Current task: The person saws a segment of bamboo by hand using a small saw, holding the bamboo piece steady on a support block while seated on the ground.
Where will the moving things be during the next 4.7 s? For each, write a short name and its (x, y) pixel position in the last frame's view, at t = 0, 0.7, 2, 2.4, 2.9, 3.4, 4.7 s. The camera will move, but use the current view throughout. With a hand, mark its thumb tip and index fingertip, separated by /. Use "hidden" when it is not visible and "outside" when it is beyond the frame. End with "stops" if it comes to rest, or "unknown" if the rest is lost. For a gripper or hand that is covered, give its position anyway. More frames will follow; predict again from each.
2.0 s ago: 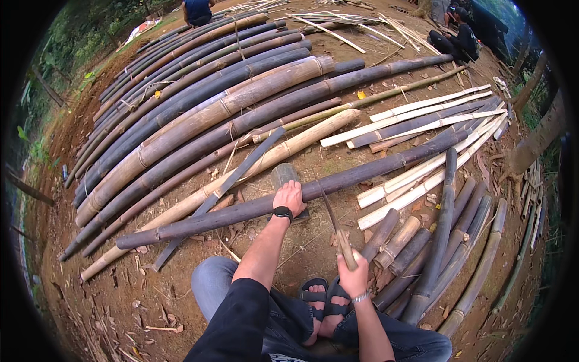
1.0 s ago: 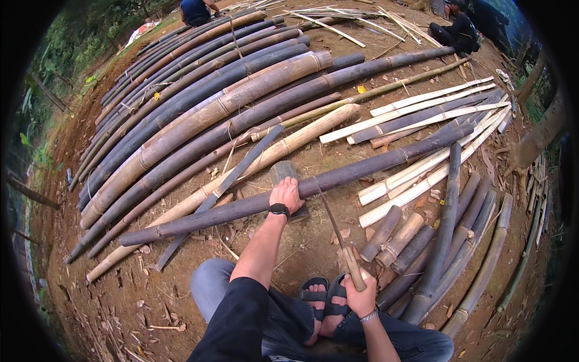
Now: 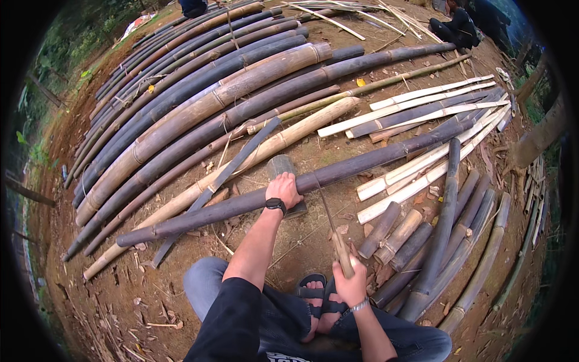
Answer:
small hand saw with wooden handle: (335, 233) (333, 224) (346, 233) (335, 217) (340, 238) (334, 209) (338, 211)
right hand: (337, 262)/(338, 261) (334, 254)/(336, 250) (350, 260)/(350, 258) (336, 248)/(339, 251) (339, 256)/(340, 253) (337, 242)/(338, 238) (338, 242)/(341, 241)

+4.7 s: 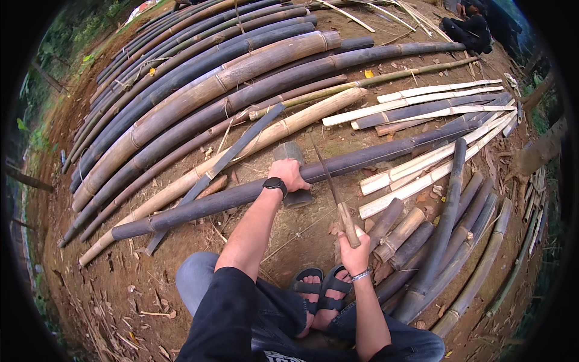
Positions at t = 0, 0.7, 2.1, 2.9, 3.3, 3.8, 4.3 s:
small hand saw with wooden handle: (339, 205) (335, 203) (341, 226) (342, 213) (341, 197) (341, 223) (340, 195)
right hand: (338, 237)/(341, 236) (339, 240)/(340, 238) (340, 252)/(342, 246) (341, 244)/(343, 240) (340, 234)/(341, 231) (339, 248)/(342, 244) (340, 230)/(341, 229)

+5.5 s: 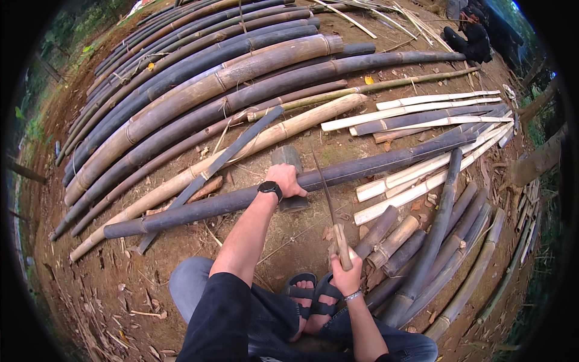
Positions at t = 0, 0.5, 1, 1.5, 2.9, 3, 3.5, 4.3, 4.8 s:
small hand saw with wooden handle: (336, 224) (337, 205) (338, 202) (340, 234) (335, 219) (340, 237) (340, 205) (337, 208) (343, 217)
left hand: (306, 192)/(293, 179) (307, 193)/(296, 180) (308, 194)/(297, 180) (306, 189)/(294, 175) (310, 191)/(304, 172) (309, 191)/(301, 173) stops
right hand: (334, 248)/(335, 245) (337, 241)/(339, 239) (337, 237)/(338, 235) (338, 261)/(341, 256) (333, 252)/(336, 253) (335, 264)/(337, 265) (339, 237)/(340, 236) (341, 238)/(342, 238) (344, 249)/(344, 243)

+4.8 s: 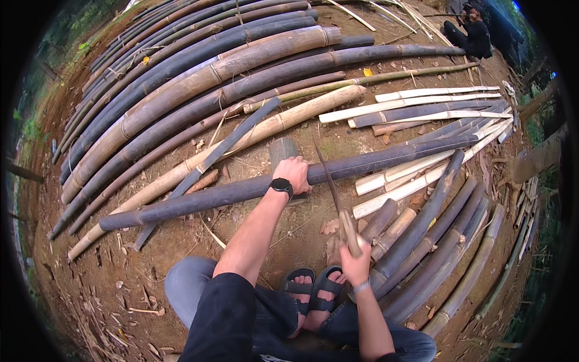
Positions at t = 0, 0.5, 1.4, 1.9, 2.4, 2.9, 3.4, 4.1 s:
small hand saw with wooden handle: (341, 212) (338, 216) (332, 197) (340, 226) (329, 210) (338, 217) (331, 232) (337, 246)
right hand: (342, 244)/(342, 239) (338, 245)/(339, 240) (335, 231)/(335, 227) (338, 251)/(339, 242) (330, 242)/(332, 237) (337, 253)/(339, 250) (328, 257)/(331, 254) (331, 258)/(332, 262)

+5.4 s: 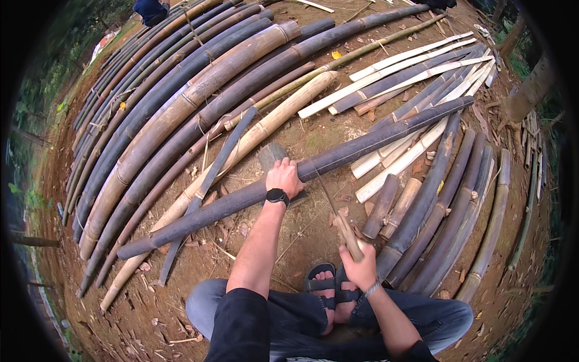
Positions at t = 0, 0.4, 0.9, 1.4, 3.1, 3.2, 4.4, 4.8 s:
small hand saw with wooden handle: (337, 216) (329, 195) (330, 209) (335, 214) (331, 201) (330, 201) (327, 197) (327, 196)
long dark bamboo pole: (305, 170) (308, 170) (304, 172) (302, 174) (301, 170) (299, 170) (297, 163) (298, 161)
left hand: (303, 185)/(292, 169) (301, 184)/(289, 168) (301, 185)/(293, 170) (299, 189)/(289, 172) (299, 185)/(286, 168) (298, 185)/(285, 168) (297, 177)/(282, 160) (295, 176)/(281, 159)
right hand: (335, 239)/(340, 244) (334, 233)/(338, 237) (333, 235)/(339, 243) (338, 241)/(344, 248) (332, 229)/(337, 230) (332, 229)/(336, 230) (331, 222)/(335, 226) (330, 221)/(334, 224)

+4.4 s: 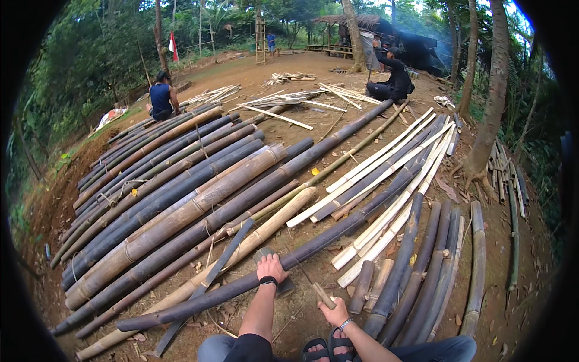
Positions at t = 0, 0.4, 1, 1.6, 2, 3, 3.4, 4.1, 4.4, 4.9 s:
small hand saw with wooden handle: (314, 284) (314, 284) (311, 284) (312, 284) (307, 280) (314, 285) (318, 286) (319, 289) (316, 283) (328, 300)
right hand: (319, 302)/(323, 306) (318, 302)/(322, 305) (314, 302)/(319, 305) (316, 302)/(323, 307) (310, 299)/(316, 302) (318, 305)/(323, 310) (324, 306)/(328, 310) (324, 310)/(328, 314) (323, 305)/(327, 309) (333, 321)/(334, 322)

